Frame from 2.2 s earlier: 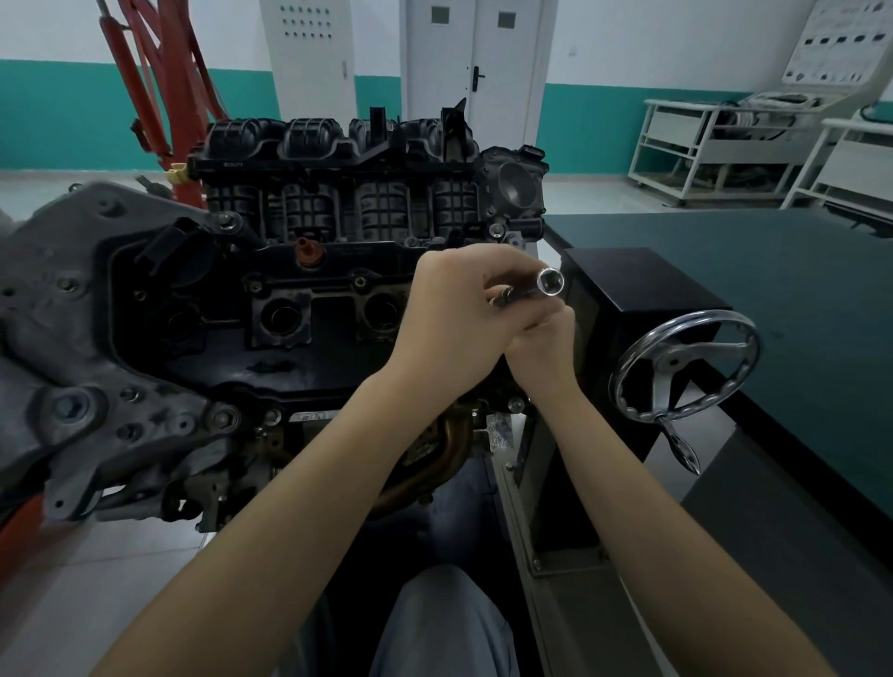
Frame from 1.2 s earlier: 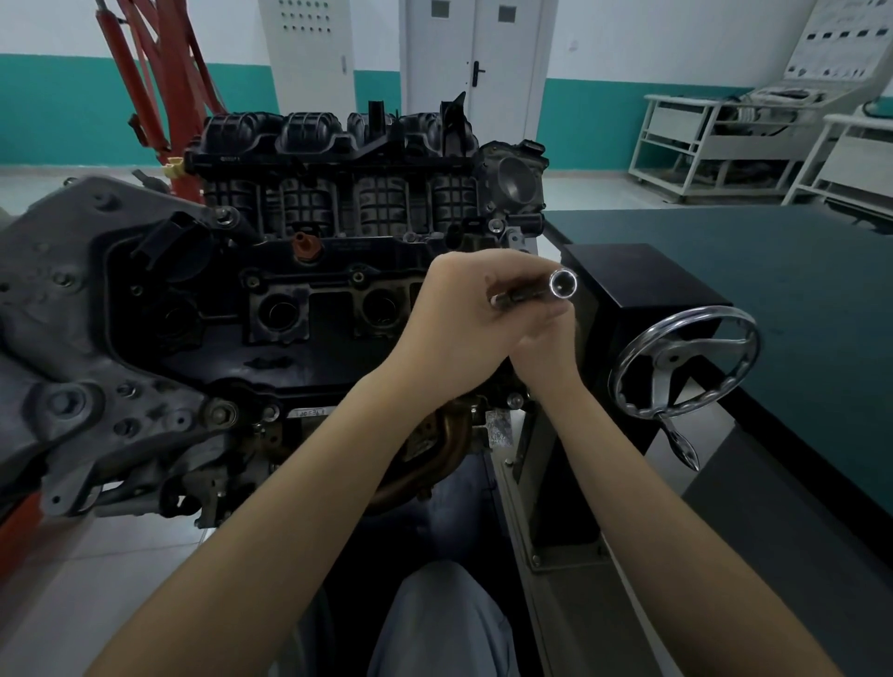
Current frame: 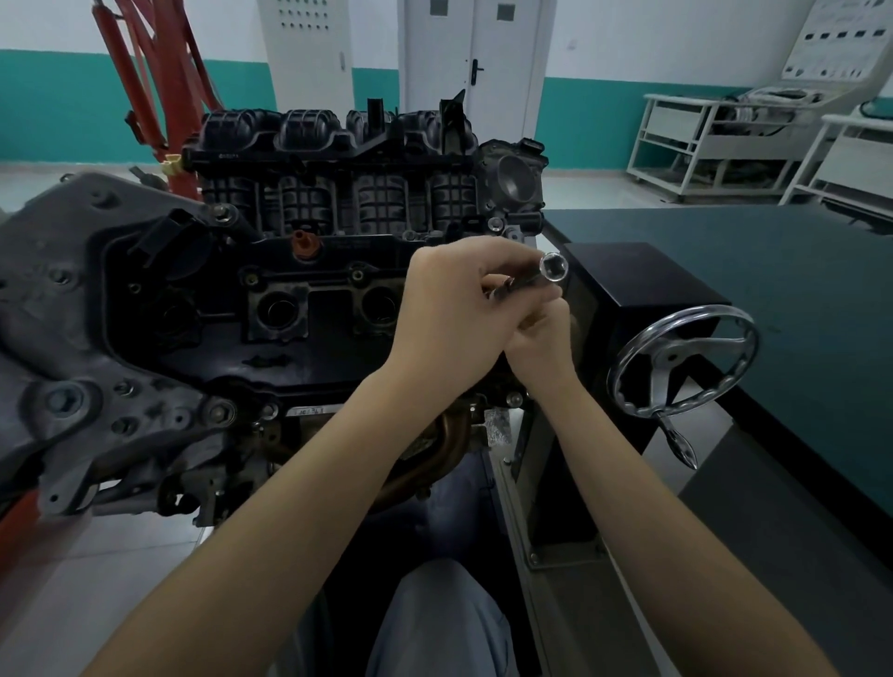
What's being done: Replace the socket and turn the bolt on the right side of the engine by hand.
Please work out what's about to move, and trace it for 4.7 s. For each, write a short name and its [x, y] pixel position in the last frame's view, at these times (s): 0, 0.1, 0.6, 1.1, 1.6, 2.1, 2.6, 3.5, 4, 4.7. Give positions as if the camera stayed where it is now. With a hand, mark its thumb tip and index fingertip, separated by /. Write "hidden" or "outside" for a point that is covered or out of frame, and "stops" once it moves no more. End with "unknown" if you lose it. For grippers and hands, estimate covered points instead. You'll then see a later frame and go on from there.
chrome socket extension bar: [530, 278] [535, 285] [536, 288] [531, 291] [539, 289] [531, 286] [540, 285] [530, 290] [530, 293] [536, 300]
left hand: [541, 284]/[544, 255] [545, 296]/[555, 263] [547, 304]/[556, 268] [547, 302]/[548, 269] [550, 297]/[549, 270] [546, 296]/[555, 263] [549, 300]/[562, 264] [537, 308]/[553, 267] [538, 302]/[549, 267] [543, 317]/[570, 279]
right hand: [483, 299]/[479, 281] [488, 297]/[489, 283] [493, 295]/[493, 292] [487, 297]/[481, 286] [489, 300]/[482, 283] [489, 304]/[483, 295] [485, 289]/[474, 290] [484, 303]/[483, 300] [486, 307]/[478, 288] [484, 301]/[473, 296]

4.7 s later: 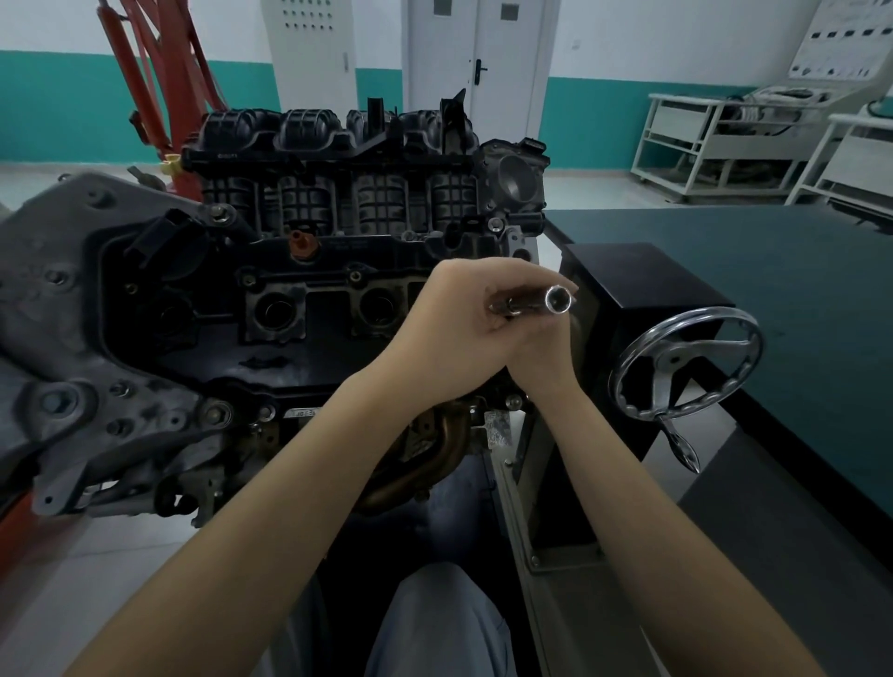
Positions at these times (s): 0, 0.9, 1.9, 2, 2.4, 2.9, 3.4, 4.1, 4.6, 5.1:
chrome socket extension bar: [534, 302] [525, 295] [522, 298] [518, 294] [509, 290] [516, 297] [518, 302] [520, 297] stops
left hand: [541, 318]/[568, 280] [543, 314]/[554, 268] [545, 309]/[549, 268] [536, 310]/[552, 262] [539, 303]/[547, 252] [543, 312]/[557, 257] [542, 317]/[561, 267] [534, 307]/[541, 264] [540, 318]/[559, 268] [543, 312]/[552, 265]
right hand: [482, 302]/[471, 297] [482, 301]/[481, 295] [482, 299]/[480, 296] [481, 299]/[475, 298] [479, 301]/[468, 297] [481, 305]/[474, 311] [471, 308]/[477, 297] [479, 305]/[484, 313] [480, 306]/[484, 299] [477, 304]/[473, 291]

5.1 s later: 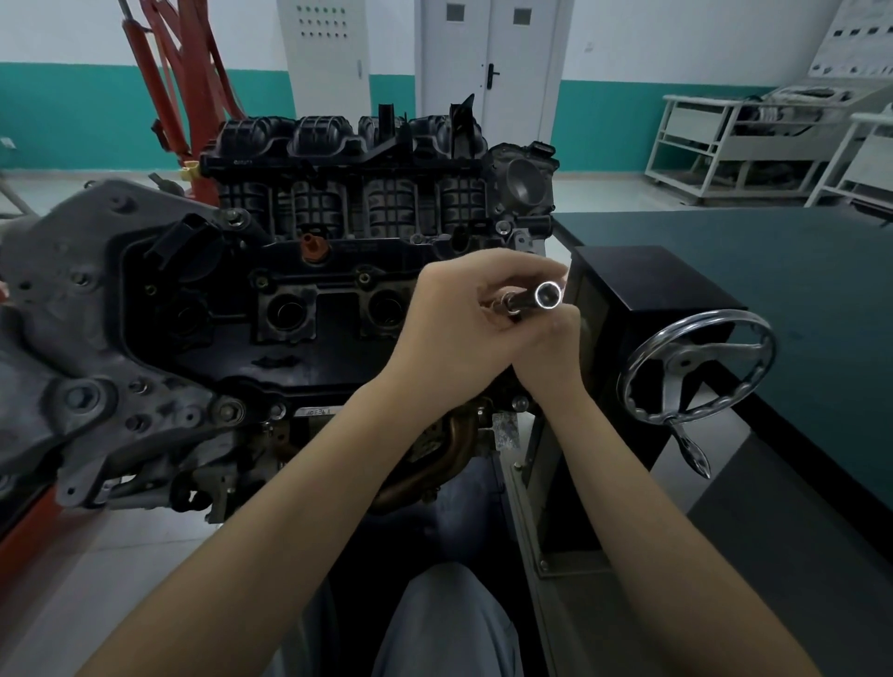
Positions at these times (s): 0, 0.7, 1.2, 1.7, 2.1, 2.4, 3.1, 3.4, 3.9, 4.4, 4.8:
right hand: [482, 306]/[479, 293] [492, 308]/[485, 317] [482, 304]/[490, 298] [481, 308]/[483, 296] [483, 312]/[494, 305] [482, 306]/[484, 296] [486, 306]/[480, 299] [487, 299]/[483, 308] [491, 308]/[487, 301] stops

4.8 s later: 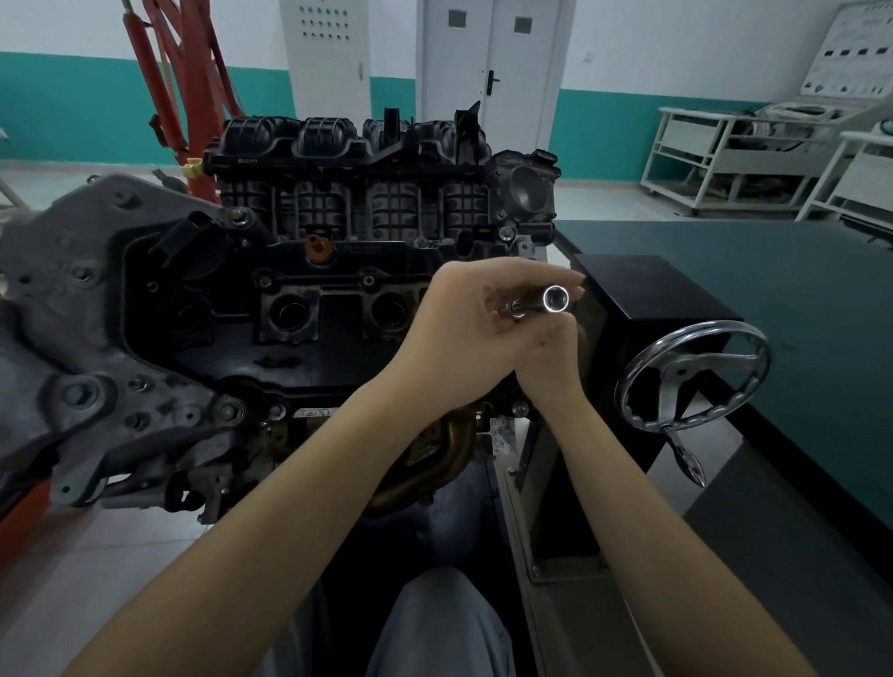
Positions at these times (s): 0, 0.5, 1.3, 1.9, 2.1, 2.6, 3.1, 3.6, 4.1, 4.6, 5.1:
left hand: [550, 318]/[569, 273] [569, 323]/[573, 277] [554, 322]/[567, 276] [556, 312]/[569, 274] [561, 322]/[570, 273] [556, 314]/[560, 283] [545, 316]/[559, 273] [549, 325]/[564, 275] [556, 333]/[565, 285] [550, 318]/[551, 280] [549, 313]/[564, 279]

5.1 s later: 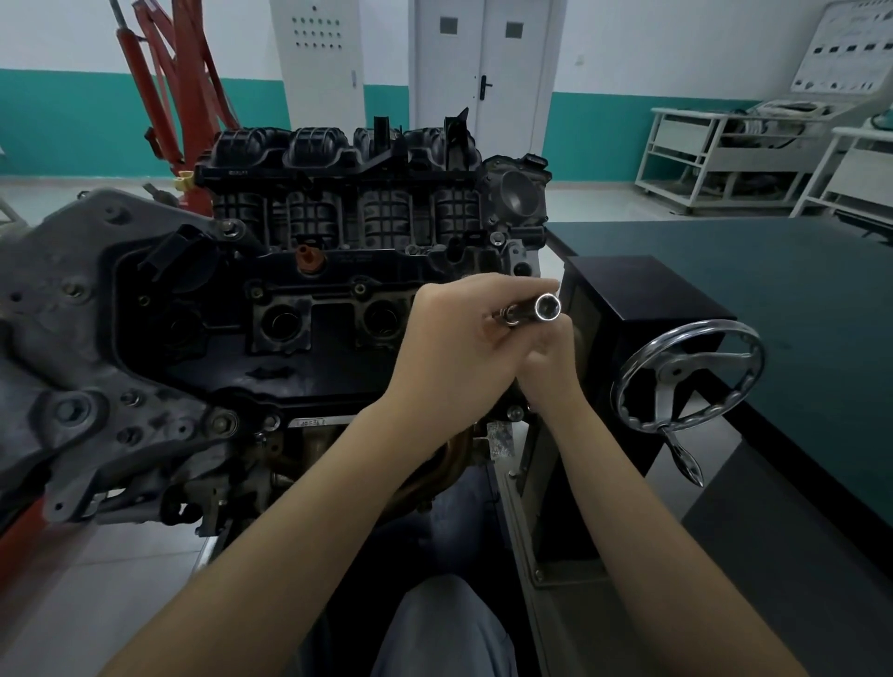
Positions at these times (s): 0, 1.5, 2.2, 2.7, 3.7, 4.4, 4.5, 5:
left hand: [537, 318]/[551, 284] [547, 323]/[550, 284] [542, 328]/[538, 282] [538, 322]/[539, 284] [544, 329]/[547, 283] [537, 338]/[540, 291] [539, 330]/[535, 289] [538, 324]/[542, 280]
right hand: [483, 323]/[479, 320] [479, 326]/[485, 311] [482, 317]/[479, 295] [477, 318]/[481, 309] [479, 324]/[480, 297] [467, 323]/[477, 312] [480, 316]/[478, 302] [479, 324]/[477, 314]

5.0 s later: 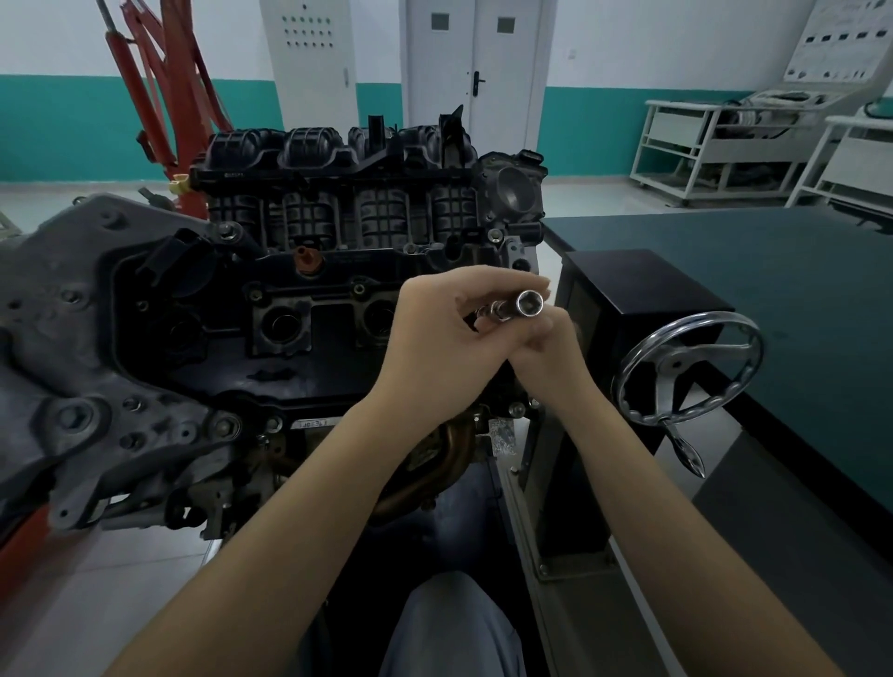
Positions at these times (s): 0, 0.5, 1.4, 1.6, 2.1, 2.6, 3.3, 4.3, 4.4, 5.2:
left hand: [539, 321]/[543, 277] [544, 337]/[544, 288] [543, 332]/[545, 284] [535, 339]/[546, 285] [545, 335]/[546, 288] [557, 322]/[546, 280] [564, 339]/[554, 287] [544, 324]/[550, 280] stops

